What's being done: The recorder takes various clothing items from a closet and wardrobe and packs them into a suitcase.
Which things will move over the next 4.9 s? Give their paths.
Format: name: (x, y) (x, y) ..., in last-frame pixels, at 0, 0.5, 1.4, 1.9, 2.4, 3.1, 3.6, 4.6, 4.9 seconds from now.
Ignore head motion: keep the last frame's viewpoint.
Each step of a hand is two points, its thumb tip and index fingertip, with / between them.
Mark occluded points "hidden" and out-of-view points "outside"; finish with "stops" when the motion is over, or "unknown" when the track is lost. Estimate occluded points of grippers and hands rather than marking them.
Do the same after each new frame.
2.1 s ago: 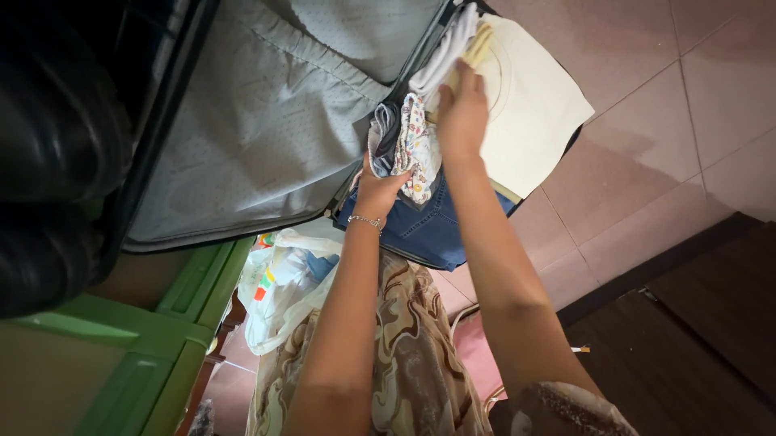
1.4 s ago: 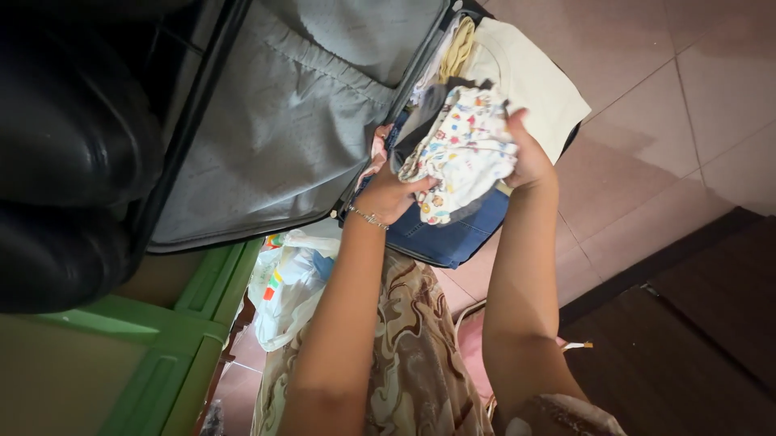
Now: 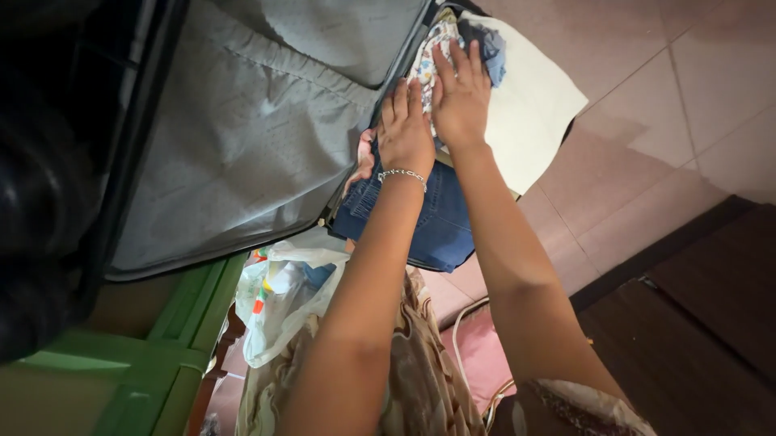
bundle of floral and dark underwear: (451, 58) (450, 64) (496, 126) (496, 126) (496, 126) hidden hidden hidden hidden
left hand: (427, 116)/(414, 81) (421, 133)/(401, 93) outside unknown
right hand: (437, 82)/(435, 52) (442, 86)/(445, 53) outside unknown

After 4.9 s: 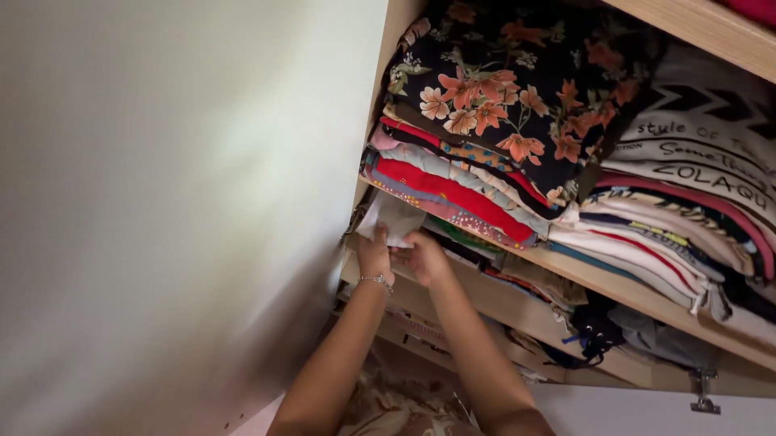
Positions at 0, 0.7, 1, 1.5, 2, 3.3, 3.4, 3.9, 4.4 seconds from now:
left hand: (383, 224)/(385, 222) (383, 230)/(379, 218) (372, 264)/(363, 246) (401, 295)/(396, 274) (475, 341)/(465, 317) (501, 359)/(501, 335) (522, 342)/(523, 322) (551, 282)/(544, 275) (561, 296)/(563, 280)
right hand: (407, 234)/(401, 227) (403, 213)/(410, 205) (395, 237)/(421, 219) (446, 293)/(460, 275) (525, 343)/(532, 327) (561, 335)/(559, 329) (573, 309)/(574, 305) (561, 260)/(562, 254) (569, 270)/(570, 257)

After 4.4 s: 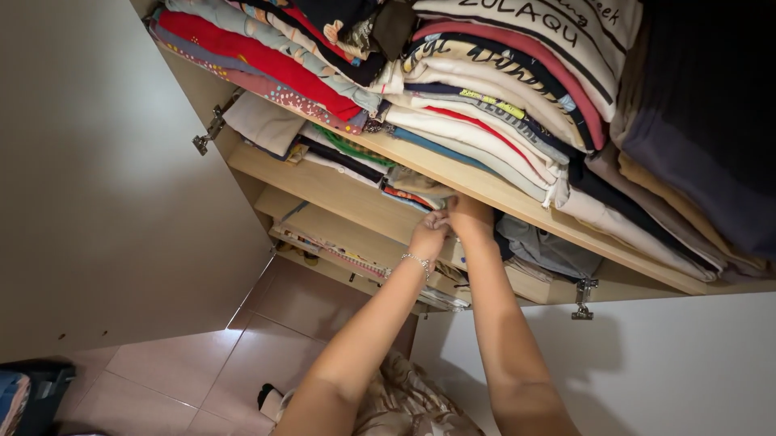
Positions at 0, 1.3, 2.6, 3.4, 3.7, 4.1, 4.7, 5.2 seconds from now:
white closet door: (109, 194) (109, 194) (109, 194) (109, 194) (109, 194) (109, 194) outside (212, 127)
white closet door: (643, 369) (643, 369) (643, 369) (643, 369) (643, 369) (643, 369) outside (750, 329)
left hand: (450, 226)/(454, 211) (291, 328)/(296, 300) (265, 402)/(271, 357) outside outside outside outside (238, 393)/(170, 360)
right hand: (452, 198)/(455, 185) (322, 346)/(325, 322) outside/(293, 423) outside outside outside outside (443, 420)/outside

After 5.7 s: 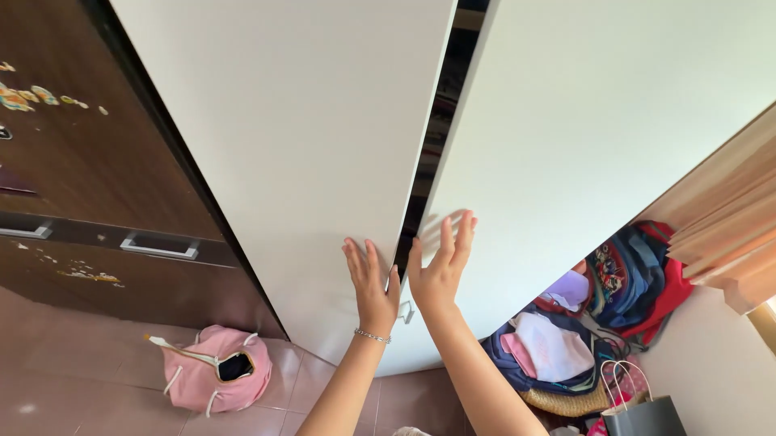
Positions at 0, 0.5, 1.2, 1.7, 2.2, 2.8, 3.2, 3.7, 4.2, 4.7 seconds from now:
white closet door: (297, 145) (296, 124) (296, 124) (296, 124) hidden hidden hidden hidden hidden hidden
white closet door: (582, 145) (568, 127) (568, 127) (568, 127) (568, 127) hidden hidden hidden hidden hidden
left hand: (394, 269)/(366, 239) (376, 241)/(354, 221) (392, 247)/(404, 225) (510, 400)/(546, 387) outside outside outside outside outside outside
right hand: (420, 238)/(450, 218) (427, 238)/(457, 212) (548, 396)/(581, 400) outside outside outside outside outside outside unknown

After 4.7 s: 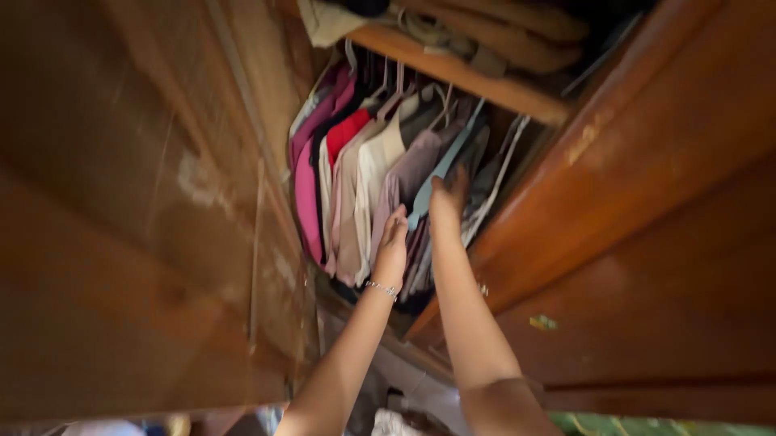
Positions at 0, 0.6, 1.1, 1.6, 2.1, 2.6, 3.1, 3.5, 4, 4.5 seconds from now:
light blue hanger with scarves: (444, 170) (450, 174) (441, 202) (428, 290) (438, 397) outside outside outside outside outside
left hand: (401, 222)/(404, 209) (400, 207)/(408, 199) (402, 214)/(415, 206) (413, 287)/(427, 272) (419, 354)/(425, 334) outside outside outside outside outside
right hand: (436, 179)/(454, 166) (453, 155)/(456, 152) (436, 195)/(440, 185) (430, 297)/(434, 277) (482, 410)/(489, 388) outside outside outside outside outside

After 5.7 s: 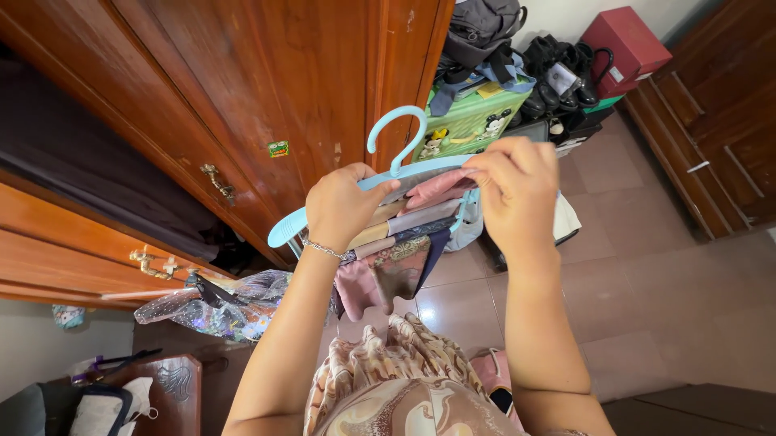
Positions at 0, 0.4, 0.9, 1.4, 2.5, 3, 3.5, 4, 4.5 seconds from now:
light blue hanger with scarves: (388, 208) (387, 222) (427, 229) (486, 224) (562, 147) (553, 143) (549, 145) (548, 143) (563, 132)
pink plaid scarf: (439, 188) (518, 177) (719, 186) (678, 215) (654, 145) (624, 141) (554, 184) (561, 180) (561, 180)
left hand: (396, 184)/(376, 188) (405, 204)/(386, 207) (437, 218)/(421, 214) (490, 217)/(469, 212) (563, 149)/(546, 159) (554, 145)/(537, 154) (550, 148)/(536, 156) (550, 146)/(539, 155) (561, 136)/(548, 145)
right hand: (470, 166)/(470, 164) (583, 142)/(590, 146) outside (712, 200)/(714, 193) (677, 143)/(679, 144) (621, 163)/(619, 161) (542, 209)/(540, 208) (587, 184)/(590, 180) (569, 193)/(568, 189)

